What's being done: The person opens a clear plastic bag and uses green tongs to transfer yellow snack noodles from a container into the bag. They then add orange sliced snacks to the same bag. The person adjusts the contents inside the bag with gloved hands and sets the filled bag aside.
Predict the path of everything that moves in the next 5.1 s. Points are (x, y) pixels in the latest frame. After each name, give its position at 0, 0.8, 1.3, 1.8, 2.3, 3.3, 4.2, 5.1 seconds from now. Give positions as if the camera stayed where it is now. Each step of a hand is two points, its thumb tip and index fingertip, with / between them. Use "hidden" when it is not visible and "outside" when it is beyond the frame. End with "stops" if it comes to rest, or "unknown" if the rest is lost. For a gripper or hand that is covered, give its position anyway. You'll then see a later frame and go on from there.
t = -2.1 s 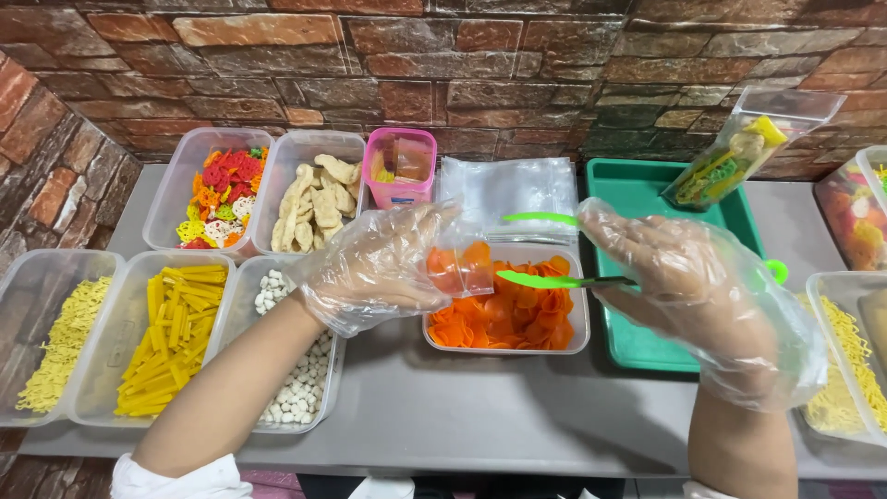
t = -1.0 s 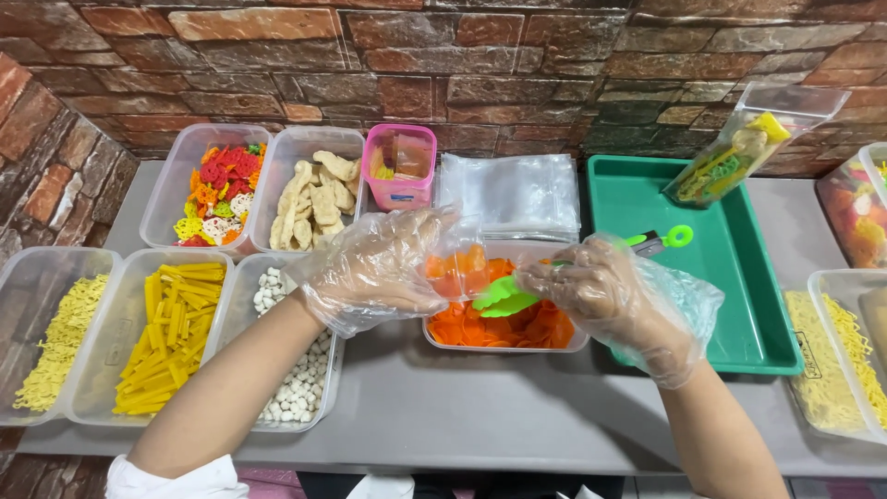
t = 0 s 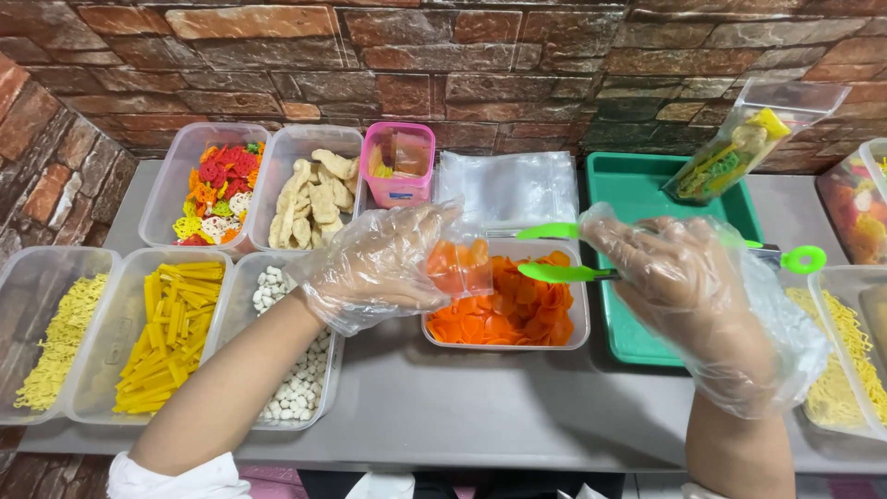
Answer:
green tongs: (665, 256) (593, 271) (673, 258) (632, 244) (627, 285) (612, 283) stops
clear zip bag with noodles and orange slices: (441, 268) (443, 268) (444, 269) (443, 255) (445, 188) (484, 159) (513, 164) (494, 155)
left hand: (441, 301)/(450, 211) (440, 324)/(455, 223) (443, 305)/(451, 215) (449, 269)/(478, 221) (474, 243)/(470, 128) (452, 114)/(528, 80) (476, 143)/(514, 114) (511, 185)/(498, 127)
right hand: (632, 255)/(584, 223) (544, 282)/(538, 291) (621, 241)/(581, 244) (593, 257)/(598, 196) (591, 259)/(665, 226) (551, 229)/(562, 207) (547, 199)/(551, 198) (557, 187)/(559, 177)

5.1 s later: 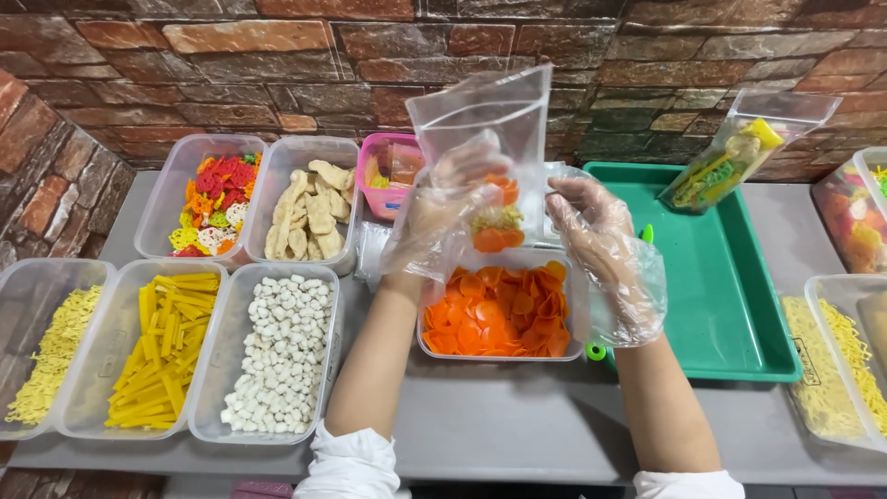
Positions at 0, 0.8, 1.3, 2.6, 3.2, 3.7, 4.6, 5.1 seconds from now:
clear zip bag with noodles and orange slices: (488, 166) (467, 137) (468, 135) (467, 140) (504, 177) (515, 191) (511, 192) (507, 197)
left hand: (505, 196)/(492, 138) (444, 147)/(454, 117) (455, 136)/(464, 115) (426, 202)/(451, 169) (399, 168)/(448, 139) (482, 176)/(521, 174) (486, 167)/(516, 147) (474, 166)/(505, 145)
right hand: (551, 197)/(553, 187) (548, 192)/(541, 203) (534, 198)/(537, 204) (544, 196)/(550, 187) (524, 220)/(529, 210) (523, 210)/(528, 186) (530, 205)/(538, 196) (516, 216)/(525, 208)

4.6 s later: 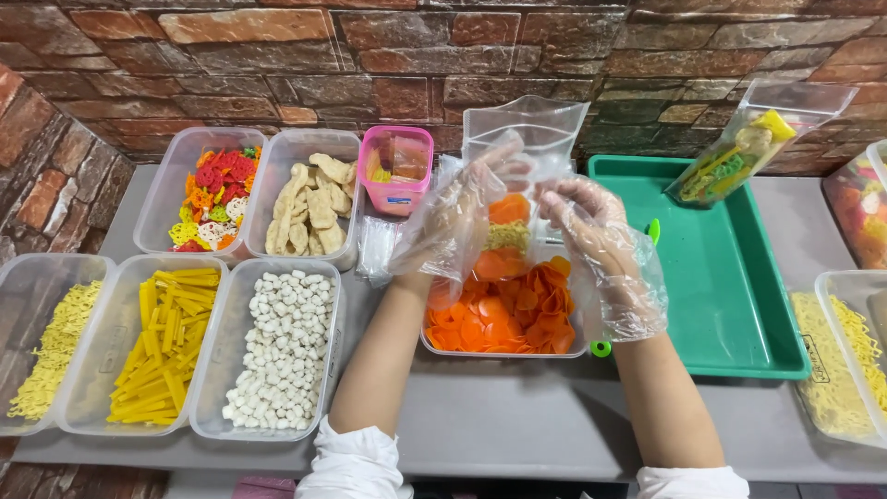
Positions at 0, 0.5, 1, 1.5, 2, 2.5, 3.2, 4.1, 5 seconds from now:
clear zip bag with noodles and orange slices: (516, 187) (511, 192) (518, 173) (524, 139) (511, 146) (454, 121) (472, 125) (480, 136) (463, 126)
left hand: (489, 161)/(521, 141) (477, 160)/(509, 138) (482, 170)/(472, 129) (532, 231)/(504, 152) (497, 205)/(499, 144) (491, 156)/(470, 138) (510, 174)/(489, 138) (525, 197)/(498, 156) (496, 168)/(477, 150)
right hand: (535, 200)/(543, 191) (520, 212)/(529, 203) (545, 198)/(564, 205) (543, 204)/(547, 205) (539, 207)/(553, 197) (557, 186)/(551, 199) (546, 199)/(543, 199) (548, 186)/(569, 197) (521, 208)/(531, 212)

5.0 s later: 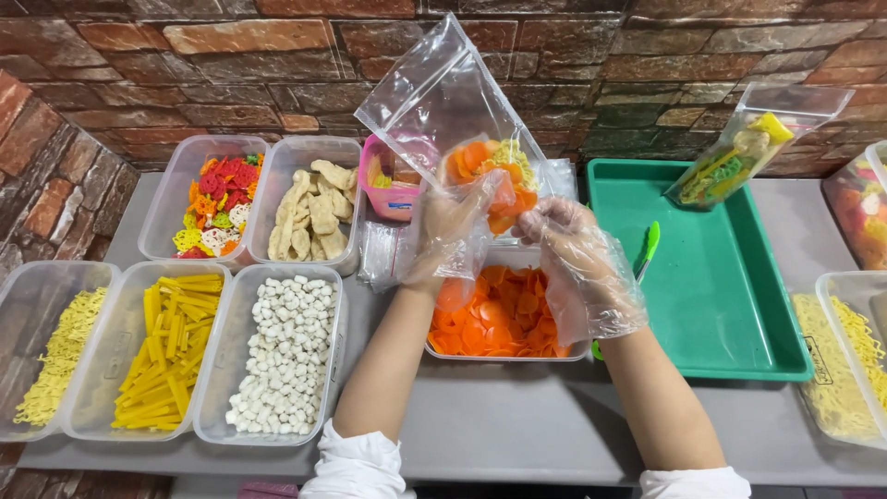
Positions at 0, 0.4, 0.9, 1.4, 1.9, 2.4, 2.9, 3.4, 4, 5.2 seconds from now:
clear zip bag with noodles and orange slices: (462, 130) (464, 134) (506, 172) (515, 178) (512, 169) (512, 169) (456, 134) (458, 130) (457, 128) (520, 183)
left hand: (495, 172)/(476, 154) (499, 165)/(484, 159) (473, 182)/(497, 166) (529, 234)/(527, 179) (513, 237)/(505, 157) (525, 225)/(519, 154) (488, 173)/(463, 130) (485, 168)/(459, 125) (490, 170)/(461, 119) (514, 204)/(521, 177)
right hand: (520, 211)/(529, 215) (524, 226)/(526, 225) (528, 222)/(535, 218) (519, 229)/(528, 203) (540, 205)/(545, 196) (536, 211)/(545, 204) (548, 200)/(548, 209) (503, 235)/(511, 235) (530, 207)/(541, 207) (510, 223)/(517, 212)

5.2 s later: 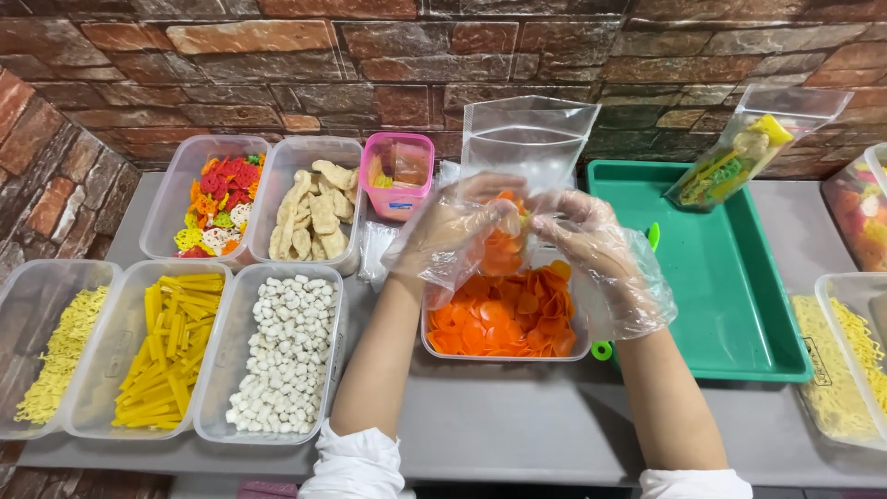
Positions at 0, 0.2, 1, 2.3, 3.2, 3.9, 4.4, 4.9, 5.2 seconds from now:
clear zip bag with noodles and orange slices: (520, 184) (516, 178) (527, 179) (512, 177) (518, 177) (522, 179) (574, 145) stops
left hand: (514, 205)/(521, 178) (495, 203)/(523, 175) (480, 196)/(518, 179) (502, 183)/(524, 160) (529, 223)/(529, 180) (489, 187)/(514, 166) (475, 237)/(486, 205) (462, 264)/(479, 261) (464, 256)/(483, 248)
right hand: (510, 223)/(517, 213) (531, 218)/(531, 213) (501, 241)/(523, 195) (533, 209)/(532, 203) (542, 207)/(544, 201) (537, 212)/(528, 204) (579, 182)/(573, 172) stops

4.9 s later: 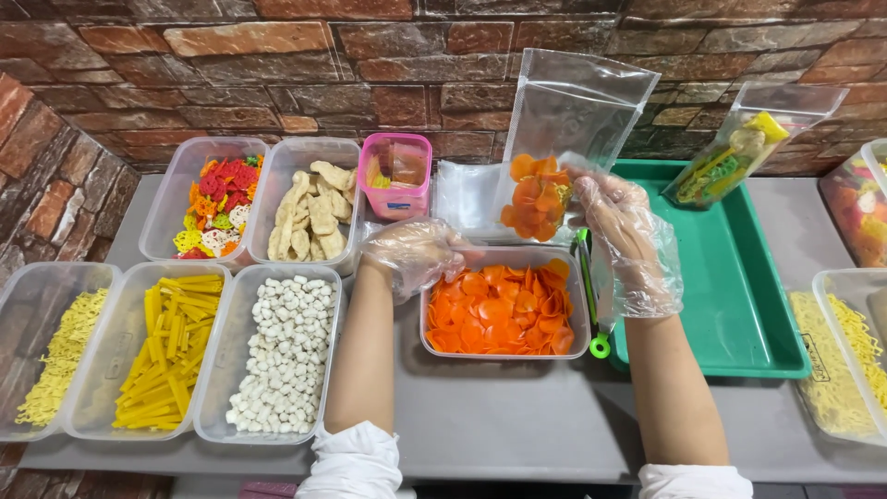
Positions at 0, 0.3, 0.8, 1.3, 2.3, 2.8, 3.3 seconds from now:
clear zip bag with noodles and orange slices: (565, 148) (570, 147) (580, 144) (588, 145) (511, 178) (499, 199) (504, 219)
clear tub of orange sliced snacks: (504, 302) (506, 300) (506, 301) (499, 273) (179, 200) (46, 174) (33, 166)
left hand: (459, 262)/(477, 259) (462, 254)/(480, 246) (471, 253)/(484, 243) (456, 226)/(467, 209) (100, 209)/(120, 183) outside outside
right hand: (573, 178)/(567, 168) (578, 177)/(571, 166) (587, 171)/(580, 163) (596, 171)/(586, 164) (529, 206)/(518, 194) (519, 226)/(507, 211) (524, 249)/(511, 233)

